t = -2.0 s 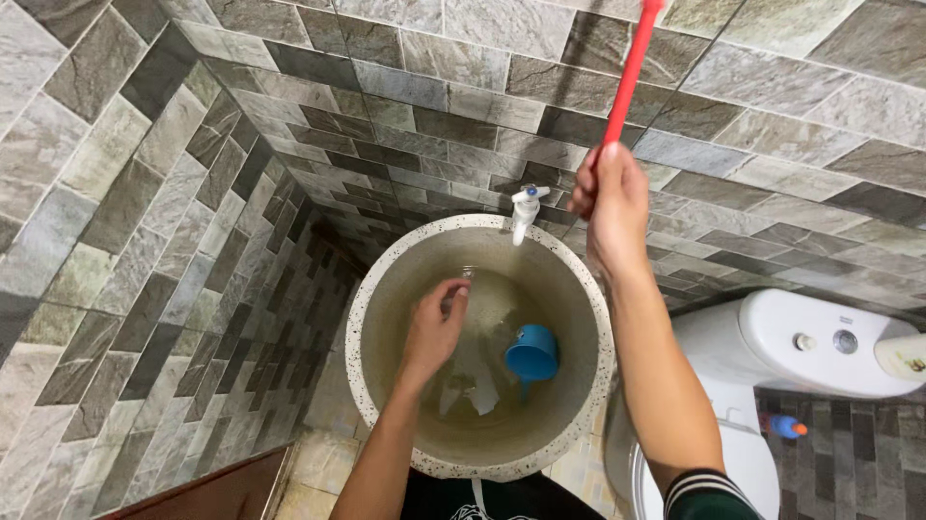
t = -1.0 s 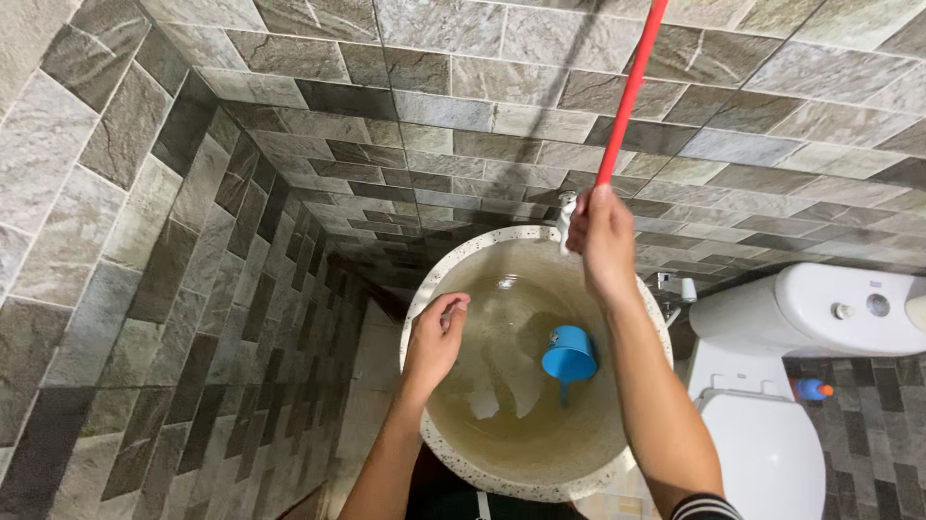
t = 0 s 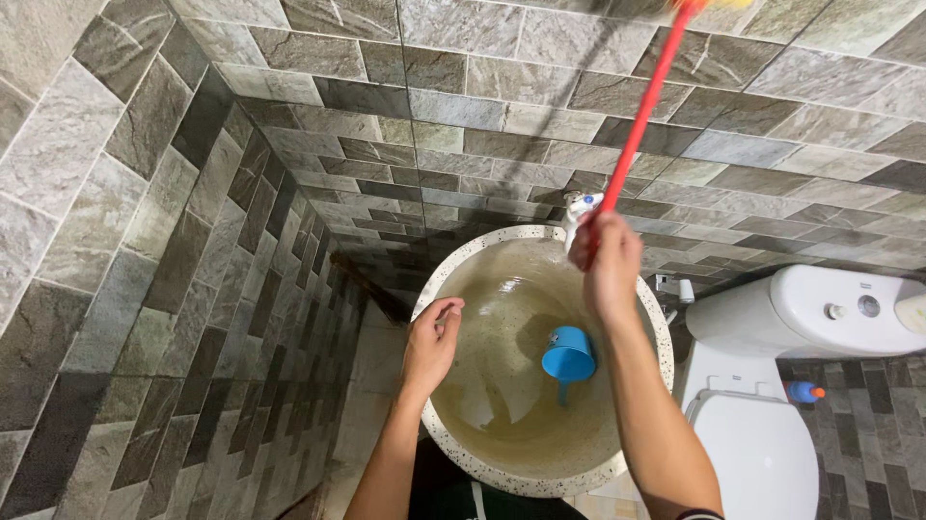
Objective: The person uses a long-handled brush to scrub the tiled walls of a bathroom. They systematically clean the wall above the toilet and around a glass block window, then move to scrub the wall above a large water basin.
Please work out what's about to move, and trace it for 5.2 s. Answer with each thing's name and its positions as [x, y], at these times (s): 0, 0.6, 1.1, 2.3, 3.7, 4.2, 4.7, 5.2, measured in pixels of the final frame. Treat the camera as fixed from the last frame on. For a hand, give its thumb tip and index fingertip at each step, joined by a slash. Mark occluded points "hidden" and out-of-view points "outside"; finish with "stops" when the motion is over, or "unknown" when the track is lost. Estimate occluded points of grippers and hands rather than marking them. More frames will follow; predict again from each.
red and yellow long-handled brush: [666, 61] [555, 184] [599, 25] [644, 29] [580, 139] outside [576, 96] outside
right hand: [610, 215]/[587, 230] [550, 280]/[538, 296] [588, 172]/[565, 188] [581, 211]/[558, 227] [543, 255]/[526, 277] [638, 104]/[596, 129] [542, 236]/[522, 256] [558, 178]/[536, 206]

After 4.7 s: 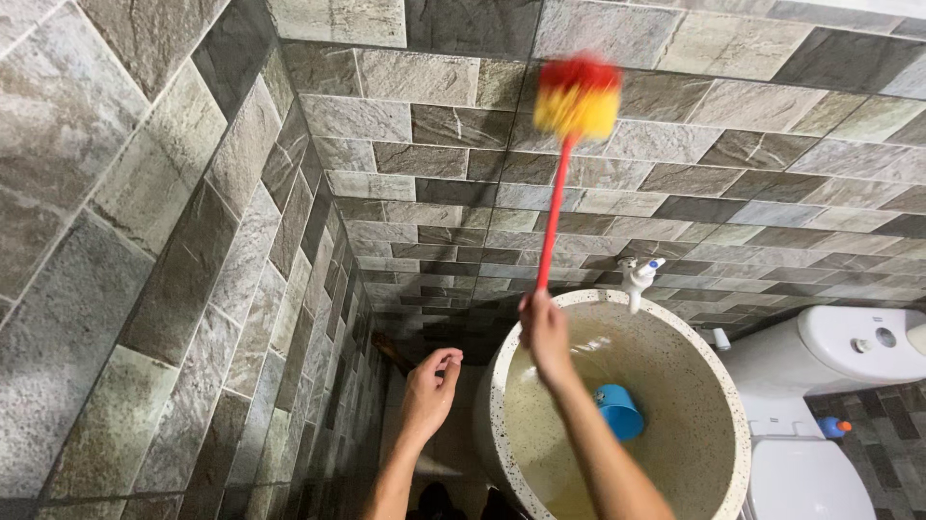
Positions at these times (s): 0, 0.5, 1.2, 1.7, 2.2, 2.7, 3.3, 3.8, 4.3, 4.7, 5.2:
red and yellow long-handled brush: [561, 170] [563, 89] [558, 185] [560, 25] [551, 64] [578, 65] [578, 84] [589, 106] [582, 90] [562, 88] [554, 108]
left hand: [459, 358]/[461, 352] [462, 360]/[465, 355] [474, 364]/[476, 358] [469, 369]/[470, 362] [487, 374]/[485, 365] [497, 371]/[496, 363] [503, 374]/[502, 366] [512, 376]/[512, 370] [495, 372]/[494, 367] [477, 366]/[478, 359] [466, 367]/[469, 361]
right hand: [541, 292]/[524, 312] [557, 239]/[537, 264] [559, 294]/[549, 318] [583, 195]/[564, 225] [592, 212]/[577, 242] [612, 215]/[594, 244] [617, 225]/[599, 253] [621, 242]/[604, 267] [603, 237]/[585, 263] [584, 234]/[565, 261] [570, 248]/[551, 274]

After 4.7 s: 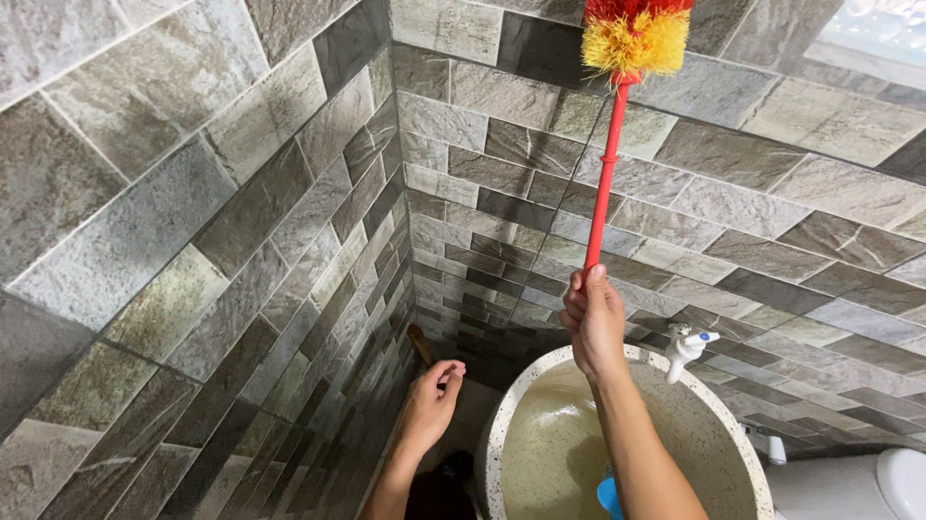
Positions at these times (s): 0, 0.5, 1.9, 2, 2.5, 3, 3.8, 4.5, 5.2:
red and yellow long-handled brush: [618, 113] [605, 132] [613, 118] [606, 114] [576, 37] [506, 131] [484, 217] [476, 10] [501, 77]
left hand: [459, 372]/[462, 365] [448, 370]/[452, 365] [435, 347]/[440, 342] [432, 340]/[436, 336] [411, 331]/[417, 326] [411, 335]/[417, 330] stops
right hand: [602, 266]/[576, 288] [584, 276]/[558, 298] [573, 269]/[547, 289] [567, 264]/[541, 286] [544, 168]/[519, 199] [501, 259]/[486, 281] [486, 315]/[478, 325] [486, 164]/[468, 183] [497, 237]/[482, 251]

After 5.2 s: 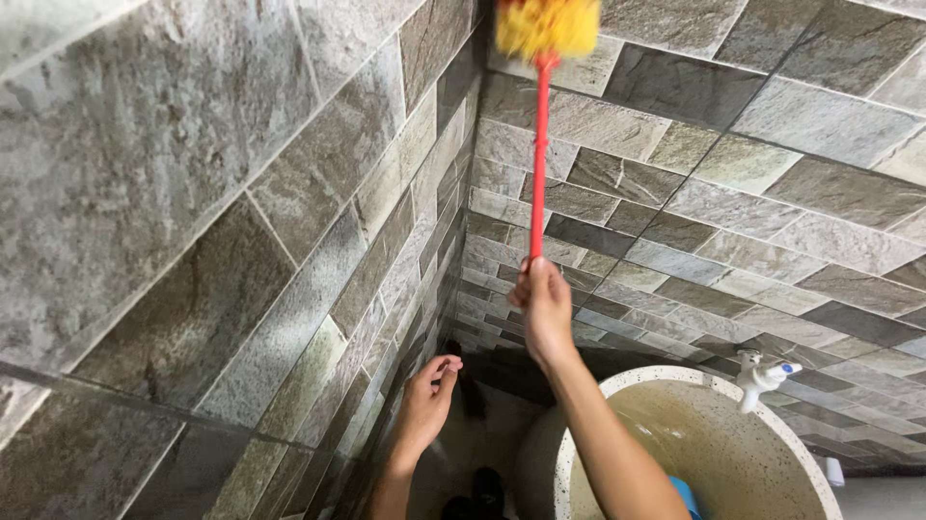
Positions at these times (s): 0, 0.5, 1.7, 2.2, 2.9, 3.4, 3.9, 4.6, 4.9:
red and yellow long-handled brush: [543, 98] [548, 196] [541, 224] [602, 65] [681, 73] [578, 277] [736, 103] [718, 169] [750, 128]
left hand: [453, 365]/[458, 360] [454, 369]/[460, 362] [477, 370]/[480, 365] [481, 369]/[484, 366] [490, 371]/[496, 367] [481, 374]/[487, 370] [473, 363]/[484, 363] stops
right hand: [541, 260]/[524, 274] [530, 309]/[517, 320] [539, 324]/[526, 337] [589, 257]/[571, 267] [643, 255]/[619, 257] [555, 367]/[539, 381] [658, 287]/[637, 291] [622, 323]/[592, 339] [636, 298]/[606, 318]

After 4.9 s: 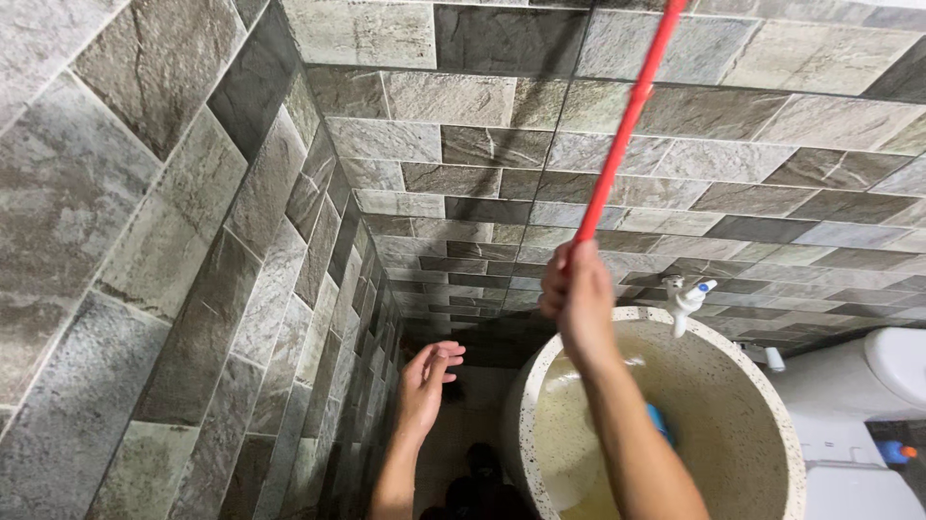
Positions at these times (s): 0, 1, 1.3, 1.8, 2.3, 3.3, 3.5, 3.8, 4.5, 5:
red and yellow long-handled brush: [660, 46] [553, 106] [495, 234] [458, 104] [450, 236] [458, 265] [447, 213] [487, 103] [473, 192] [500, 257]
left hand: [442, 350]/[456, 345] [439, 346]/[453, 340] [436, 348]/[450, 343] [434, 350]/[447, 344] [427, 356]/[439, 348] [426, 363]/[438, 355] [429, 361]/[441, 353] [433, 360]/[446, 354] [443, 359]/[456, 355] [452, 357]/[464, 355]
right hand: [584, 250]/[559, 276] [536, 260]/[522, 294] [500, 339]/[494, 358] [482, 246]/[473, 276] [481, 328]/[475, 344] [492, 344]/[487, 359] [484, 312]/[477, 332] [505, 255]/[496, 282] [512, 303]/[503, 327] [514, 350]/[505, 371]

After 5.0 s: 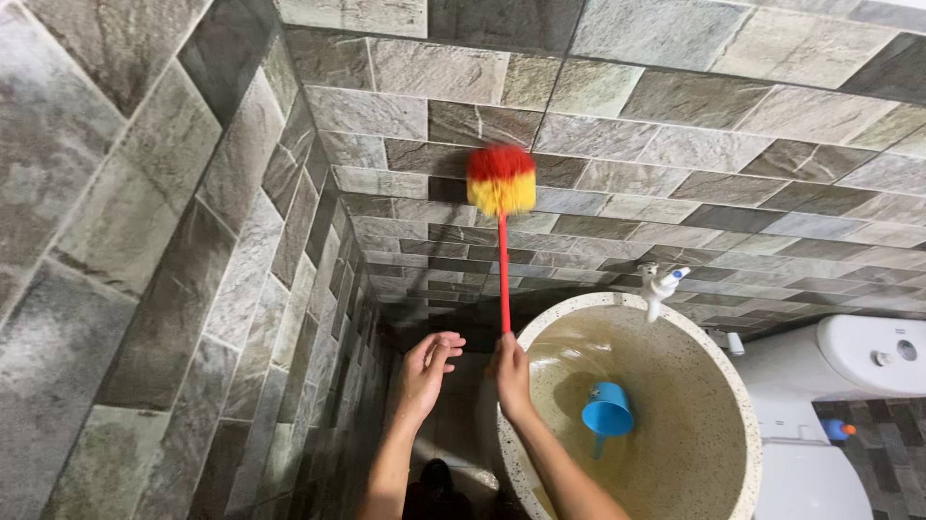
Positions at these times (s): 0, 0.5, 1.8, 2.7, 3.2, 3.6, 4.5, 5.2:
red and yellow long-handled brush: [502, 240] [535, 123] [492, 165] [570, 147] [537, 220] [578, 121] [739, 118] [551, 253]
left hand: [446, 339]/[458, 337] [449, 342]/[459, 339] [481, 340]/[488, 337] [475, 342]/[484, 338] [479, 341]/[488, 337] [481, 339]/[489, 334] [478, 334]/[487, 332] [469, 331]/[479, 333]
right hand: [509, 336]/[498, 356] [532, 278]/[517, 293] [535, 283]/[526, 303] [563, 270]/[547, 288] [556, 305]/[542, 326] [569, 261]/[555, 279] [641, 258]/[606, 278] [547, 338]/[531, 364]

